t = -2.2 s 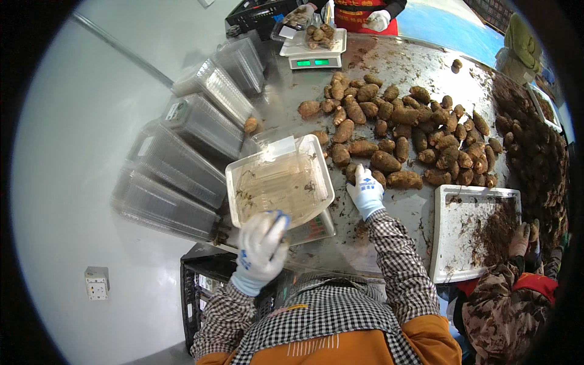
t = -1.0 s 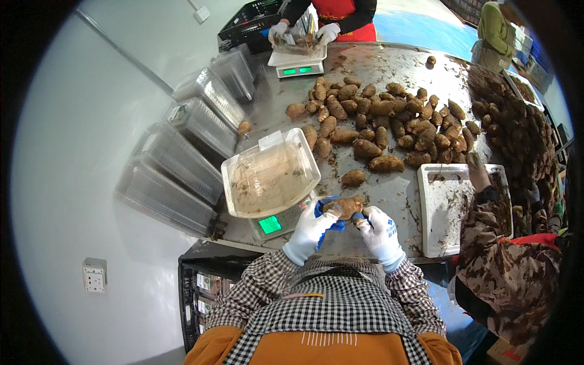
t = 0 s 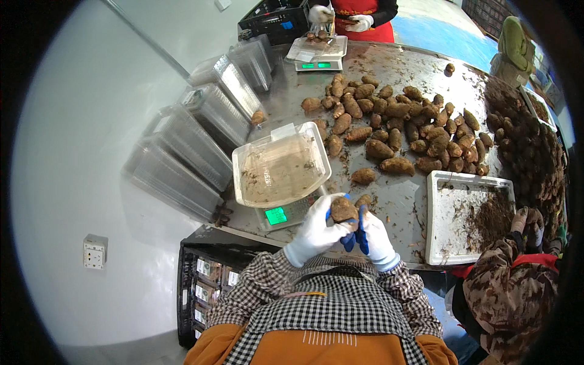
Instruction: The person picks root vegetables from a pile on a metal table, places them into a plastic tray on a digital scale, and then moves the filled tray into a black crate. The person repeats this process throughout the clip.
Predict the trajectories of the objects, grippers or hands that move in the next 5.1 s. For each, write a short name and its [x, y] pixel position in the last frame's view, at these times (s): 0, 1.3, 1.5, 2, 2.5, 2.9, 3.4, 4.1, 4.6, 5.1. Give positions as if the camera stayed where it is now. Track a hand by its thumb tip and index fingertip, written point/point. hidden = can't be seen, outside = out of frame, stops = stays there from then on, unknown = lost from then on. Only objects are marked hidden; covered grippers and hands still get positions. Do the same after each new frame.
oval brown taro: [343, 211] [270, 169] stops
plump brown taro: hidden [358, 185] [363, 192] [359, 199] [369, 204] [355, 203] [284, 163] [290, 164] stops
tapered brown taro: [363, 176] [363, 176] [363, 176] [363, 176] [363, 176] [363, 176] [363, 176] [358, 191] [351, 197] [359, 205]
left hand: [349, 224]/[340, 193] [350, 183]/[355, 174] [348, 184]/[368, 182] [347, 203]/[357, 178] [348, 206]/[348, 181] [347, 206]/[354, 182] [286, 167]/[280, 151] [330, 196]/[330, 181] [351, 211]/[347, 178] [349, 217]/[357, 188]
right hand: [359, 215]/[347, 214] [352, 203]/[372, 168] [370, 208]/[387, 178] [377, 220]/[384, 199] [386, 207]/[365, 204] [376, 202]/[351, 214] [378, 202]/[382, 190] [369, 194]/[359, 185] [370, 209]/[373, 193] [367, 215]/[374, 214]

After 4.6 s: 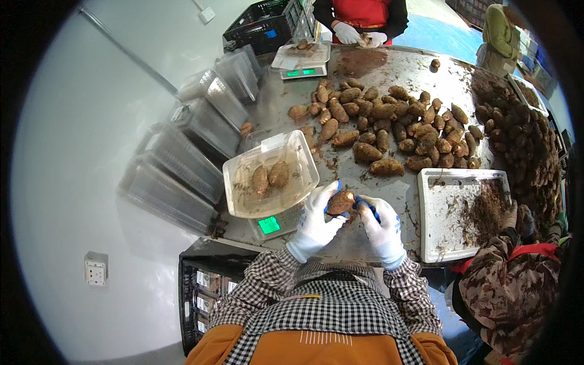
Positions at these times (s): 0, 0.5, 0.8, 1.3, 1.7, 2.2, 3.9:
tapered brown taro: [340, 203] [349, 210] [348, 212] [336, 195] [344, 207] [304, 190] [267, 191]
left hand: [342, 217]/[335, 184] [340, 222]/[345, 194] [347, 218]/[345, 194] [320, 191]/[344, 186] [310, 189]/[327, 177] [305, 191]/[299, 171] [338, 198]/[339, 184]
right hand: [360, 213]/[362, 198] [357, 219]/[364, 218] [369, 205]/[370, 206] [355, 218]/[363, 208] [365, 202]/[346, 207] [360, 196]/[344, 210] [365, 208]/[352, 211]

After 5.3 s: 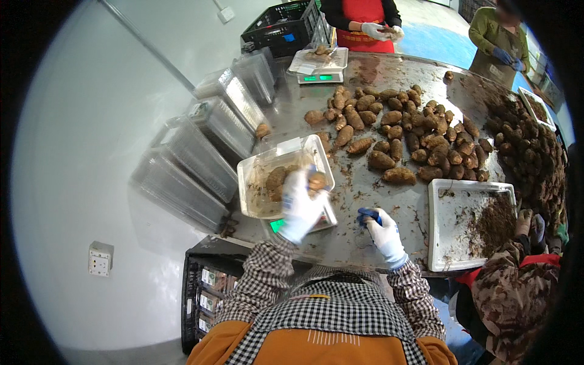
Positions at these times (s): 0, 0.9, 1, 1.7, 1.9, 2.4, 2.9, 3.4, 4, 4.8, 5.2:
long brown taro: [399, 176] [387, 191] [383, 202] [379, 233] [359, 226] [355, 221] [357, 211] [359, 216] [357, 221] stops
ridged reddish-brown taro: [360, 146] [360, 146] [360, 146] [360, 146] [360, 146] [360, 146] [360, 146] [355, 147] [369, 164] [365, 193] [361, 203]
left hand: [322, 190]/[310, 167] [322, 194]/[325, 185] [328, 193]/[333, 185] [374, 238]/[372, 213] [363, 238]/[360, 216] [362, 236]/[357, 210] [366, 211]/[351, 196] [366, 228]/[353, 205] [345, 189]/[345, 180] [345, 196]/[350, 183] [344, 213]/[344, 182]
right hand: [368, 217]/[363, 213] [389, 194]/[384, 185] [391, 202]/[376, 194] [389, 227]/[371, 229] [373, 227]/[362, 231] [365, 222]/[367, 206] [398, 184]/[401, 173] [368, 144]/[361, 139] [384, 165]/[364, 169] [383, 215]/[388, 192] [380, 209]/[372, 196]

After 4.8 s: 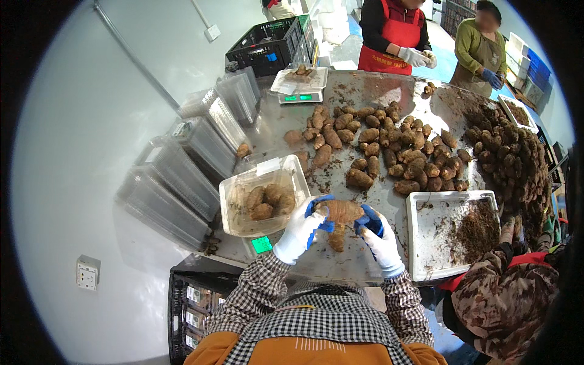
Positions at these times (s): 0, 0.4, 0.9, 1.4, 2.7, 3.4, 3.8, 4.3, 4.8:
ridged reddish-brown taro: [340, 211] [337, 219] [320, 226] [261, 191] [266, 190] [281, 202] [291, 210] [325, 214] [323, 220]
thick dark brown taro: [359, 180] [359, 180] [359, 180] [359, 180] [359, 180] [355, 178] [355, 208] stops
egg-shaped brown taro: [396, 170] [396, 170] [396, 170] [396, 170] [396, 170] [396, 170] [386, 179] [371, 191] [367, 212]
left hand: [323, 214]/[328, 201] [322, 230]/[321, 200] [318, 240]/[314, 204] [254, 190]/[247, 182] [266, 194]/[251, 177] [267, 200]/[254, 181] [295, 225]/[282, 197] [329, 222]/[315, 212] [345, 227]/[347, 215]
right hand: [361, 230]/[365, 208] [356, 225]/[349, 213] [338, 232]/[336, 211] [341, 223]/[334, 217] [340, 205]/[334, 207] [357, 179]/[370, 165] [368, 175]/[386, 158] [371, 200]/[378, 188] [375, 224]/[373, 202]

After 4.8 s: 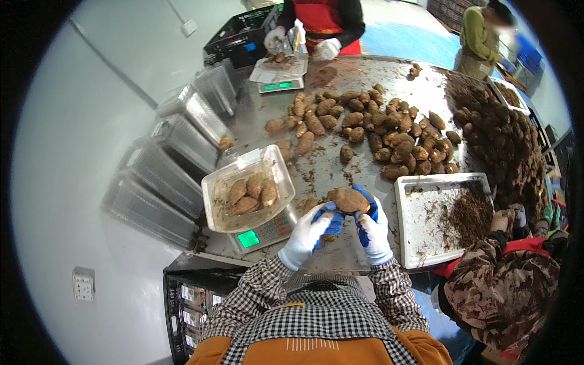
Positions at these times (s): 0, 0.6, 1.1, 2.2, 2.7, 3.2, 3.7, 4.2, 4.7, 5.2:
egg-shaped brown taro: [351, 201] [320, 227] [303, 223] [239, 193] [239, 193] [225, 185] [234, 185] [244, 182] [264, 185] [263, 181]
left hand: [330, 217]/[332, 205] [321, 242]/[313, 207] [301, 242]/[293, 204] [185, 208]/[186, 202] [214, 196]/[211, 189] [235, 185]/[229, 180] [246, 187]/[231, 178] [255, 188]/[238, 171] [258, 199]/[265, 175] [255, 195]/[258, 173]
right hand: [361, 213]/[359, 190] [326, 235]/[323, 207] [319, 235]/[319, 206] [337, 210]/[329, 209] [320, 193]/[315, 186] [260, 194]/[264, 174] [266, 179]/[263, 171] [280, 177]/[279, 171] [289, 157]/[288, 152] [291, 140]/[295, 137]

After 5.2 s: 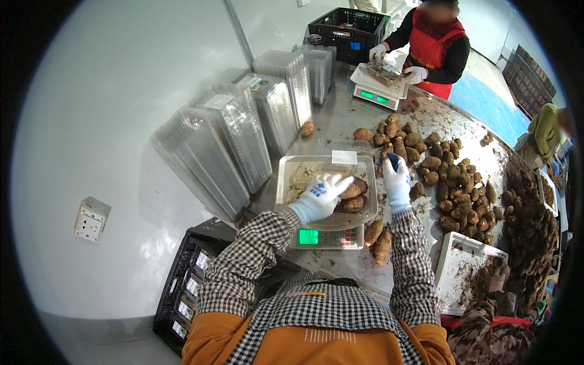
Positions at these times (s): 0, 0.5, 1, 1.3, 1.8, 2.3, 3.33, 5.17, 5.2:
clear plastic clamshell box: [340, 188] [339, 191] [339, 191] [339, 191] [339, 191] [339, 191] [342, 190] [203, 286] [204, 284]
egg-shaped brown taro: [353, 188] [326, 171] hidden hidden hidden hidden hidden hidden hidden
left hand: [335, 196]/[348, 176] [323, 180]/[322, 163] [345, 202]/[356, 195] [320, 171]/[323, 164] [336, 191]/[338, 179] [335, 196]/[330, 184] [338, 194]/[341, 168] [205, 287]/[206, 283] [203, 285]/[204, 282]
right hand: [387, 159]/[388, 158] [357, 208]/[345, 199] [381, 191]/[379, 177] [364, 190]/[364, 171] [357, 210]/[357, 191] [351, 190]/[352, 177] [384, 164]/[381, 154] [267, 291]/[265, 288] [268, 287]/[267, 285]

